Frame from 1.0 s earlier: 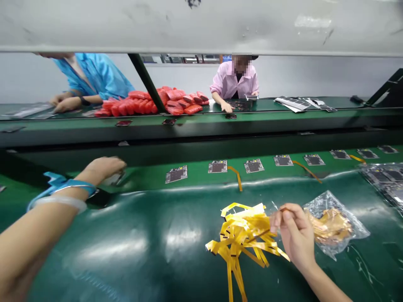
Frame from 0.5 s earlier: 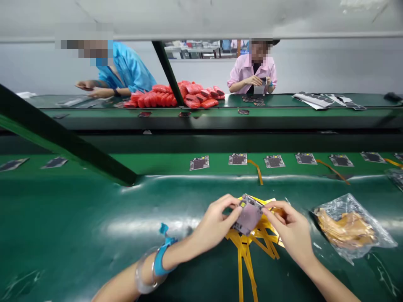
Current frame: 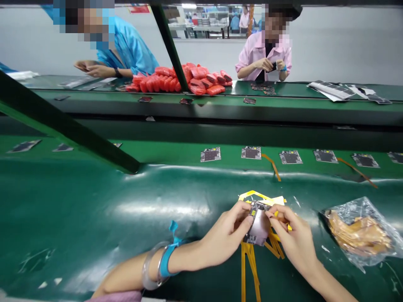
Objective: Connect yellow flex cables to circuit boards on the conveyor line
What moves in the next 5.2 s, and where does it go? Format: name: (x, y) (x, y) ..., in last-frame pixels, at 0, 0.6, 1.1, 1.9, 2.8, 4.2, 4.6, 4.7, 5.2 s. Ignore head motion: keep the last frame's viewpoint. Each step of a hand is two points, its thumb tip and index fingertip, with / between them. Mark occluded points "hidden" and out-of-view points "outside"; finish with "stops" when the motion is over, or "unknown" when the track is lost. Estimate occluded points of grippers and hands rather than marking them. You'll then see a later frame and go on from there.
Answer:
circuit board: (258, 225) (245, 237) (244, 245) (241, 238) (230, 151) stops
yellow flex cable: (285, 223) (274, 254) (280, 262) (262, 250) (244, 165) stops
left hand: (254, 219)/(253, 220) (253, 228)/(252, 223) (251, 239)/(249, 233) (241, 207)/(238, 219) (199, 192)/(203, 191) (176, 147)/(172, 141) (156, 137)/(151, 132) (156, 142)/(152, 137) (161, 134)/(157, 130)
right hand: (270, 217)/(268, 220) (261, 229)/(260, 239) (255, 240)/(256, 254) (244, 229)/(243, 236) (244, 192)/(244, 193) unknown

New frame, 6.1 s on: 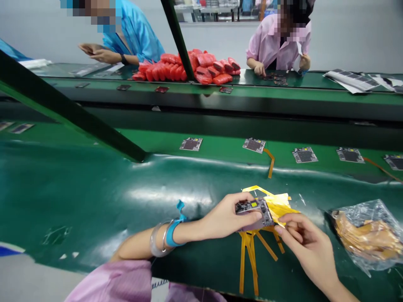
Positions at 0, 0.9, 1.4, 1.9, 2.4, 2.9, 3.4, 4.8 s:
circuit board: (254, 214) (253, 215) (245, 227) (244, 231) (242, 232) (232, 213) (229, 149) (224, 146)
yellow flex cable: (290, 225) (279, 223) (272, 233) (268, 233) (274, 247) (263, 225) (213, 146) (249, 151)
left hand: (262, 216)/(256, 215) (260, 223)/(256, 210) (261, 229)/(258, 229) (259, 234)/(251, 235) (262, 236)/(243, 233) (234, 182)/(236, 194) (182, 182)/(186, 181) (222, 193)/(225, 194)
right hand: (279, 227)/(279, 225) (275, 229)/(276, 219) (270, 226)/(275, 239) (264, 234)/(269, 242) (261, 238)/(262, 246) (246, 215)/(246, 220) (223, 140)/(225, 141) (259, 207)/(255, 209)

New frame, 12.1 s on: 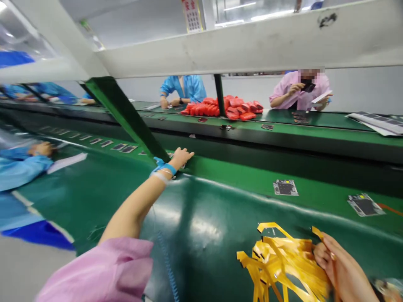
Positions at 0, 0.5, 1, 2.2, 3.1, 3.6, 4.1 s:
circuit board: (183, 165) (264, 245) (271, 261) (272, 266) (263, 261) (283, 265) (288, 267)
yellow flex cable: (332, 258) (307, 264) (304, 279) (295, 279) (288, 283) (304, 283) (311, 285)
left hand: (199, 159)/(198, 154) (269, 244)/(262, 238) (277, 274)/(272, 271) (278, 271)/(274, 272) (274, 273)/(269, 273) (275, 275)/(266, 278) (278, 272)/(267, 275)
right hand: (325, 243)/(322, 241) (291, 260)/(292, 256) (284, 266)/(283, 271) (288, 268)/(290, 279) (281, 272)/(285, 281) (283, 276)/(282, 279) (285, 271)/(274, 263)

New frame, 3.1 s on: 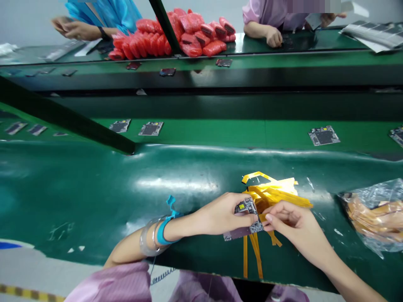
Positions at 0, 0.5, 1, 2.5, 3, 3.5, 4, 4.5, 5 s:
circuit board: (244, 219) (266, 220) (272, 223) (277, 127) stops
yellow flex cable: (272, 231) (299, 234) (312, 241) (314, 140) stops
circuit board: (120, 126) hidden hidden (151, 126) (163, 111) (248, 212) (248, 214) (237, 226) (238, 229)
yellow flex cable: hidden hidden hidden (279, 195) (286, 200) (286, 218) (279, 222) (274, 238) (271, 239)
left hand: (258, 219)/(254, 218) (260, 219)/(252, 221) (262, 217)/(253, 219) (159, 122)/(157, 119) (169, 120)/(163, 115) (256, 222)/(243, 222) (260, 225)/(256, 209) (254, 226)/(246, 226) (254, 228)/(244, 228)
right hand: (265, 218)/(270, 221) (267, 221)/(267, 219) (269, 218)/(258, 209) (272, 192)/(270, 189) (290, 186)/(290, 185) (270, 211)/(271, 216) (267, 226)/(271, 204) (259, 221)/(269, 243) (258, 227)/(266, 246)

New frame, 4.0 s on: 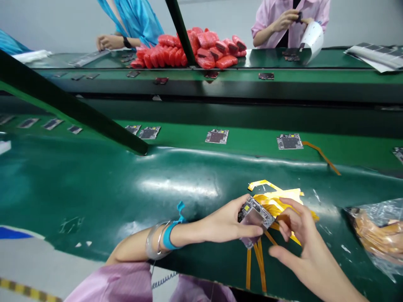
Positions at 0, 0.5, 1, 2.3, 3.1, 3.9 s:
circuit board: (255, 221) (245, 233) (244, 236) (233, 184) (224, 133) (224, 133)
yellow flex cable: (285, 230) (279, 246) (277, 246) (263, 199) (246, 143) (246, 143)
circuit board: (132, 130) (132, 130) (132, 130) (132, 130) (167, 124) (229, 215)
yellow flex cable: hidden hidden hidden hidden (283, 196) (275, 194)
left hand: (267, 232)/(262, 216) (261, 232)/(253, 232) (262, 235)/(251, 234) (210, 161)/(213, 164) (174, 129)/(169, 126) (250, 211)/(245, 205)
right hand: (273, 234)/(277, 213) (265, 228)/(274, 251) (264, 234)/(271, 253) (237, 182)/(238, 187) (276, 191)/(274, 191) (271, 193)/(266, 193)

